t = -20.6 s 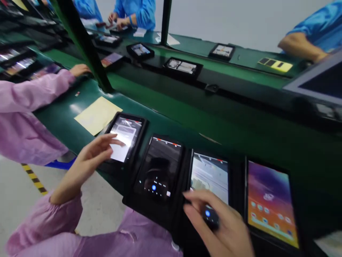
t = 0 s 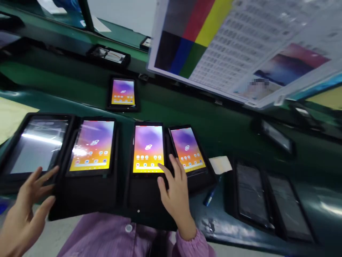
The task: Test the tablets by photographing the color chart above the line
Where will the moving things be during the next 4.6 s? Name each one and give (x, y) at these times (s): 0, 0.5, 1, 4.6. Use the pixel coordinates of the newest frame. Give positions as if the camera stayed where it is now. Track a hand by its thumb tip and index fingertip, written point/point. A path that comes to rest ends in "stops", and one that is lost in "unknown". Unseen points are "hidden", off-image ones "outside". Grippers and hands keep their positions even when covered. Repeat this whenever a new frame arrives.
right hand: (163, 176)/(159, 164) (203, 181)/(201, 171) (204, 173)/(202, 166) (189, 184)/(188, 178)

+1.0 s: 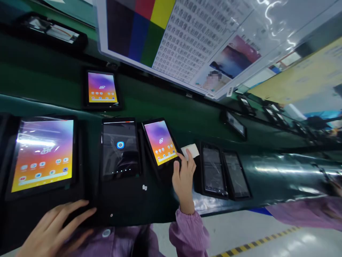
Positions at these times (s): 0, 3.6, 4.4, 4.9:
black tablet: (160, 142) (160, 142) (160, 153) (204, 116)
right hand: (177, 160)/(176, 154) (163, 173)/(163, 167) (173, 141)/(165, 142) (232, 130)/(197, 114)

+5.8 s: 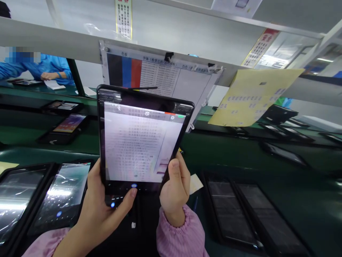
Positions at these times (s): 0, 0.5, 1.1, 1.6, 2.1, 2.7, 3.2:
black tablet: (142, 143) (142, 145) hidden hidden (157, 205) stops
black tablet: (113, 201) (113, 201) (118, 182) (119, 170) (127, 167) (144, 145) (142, 146)
left hand: (130, 184)/(107, 151) (132, 188)/(108, 152) (119, 151)/(116, 148) (121, 151)/(117, 151) (101, 144)/(103, 130) (130, 184)/(118, 157) (133, 182)/(117, 159)

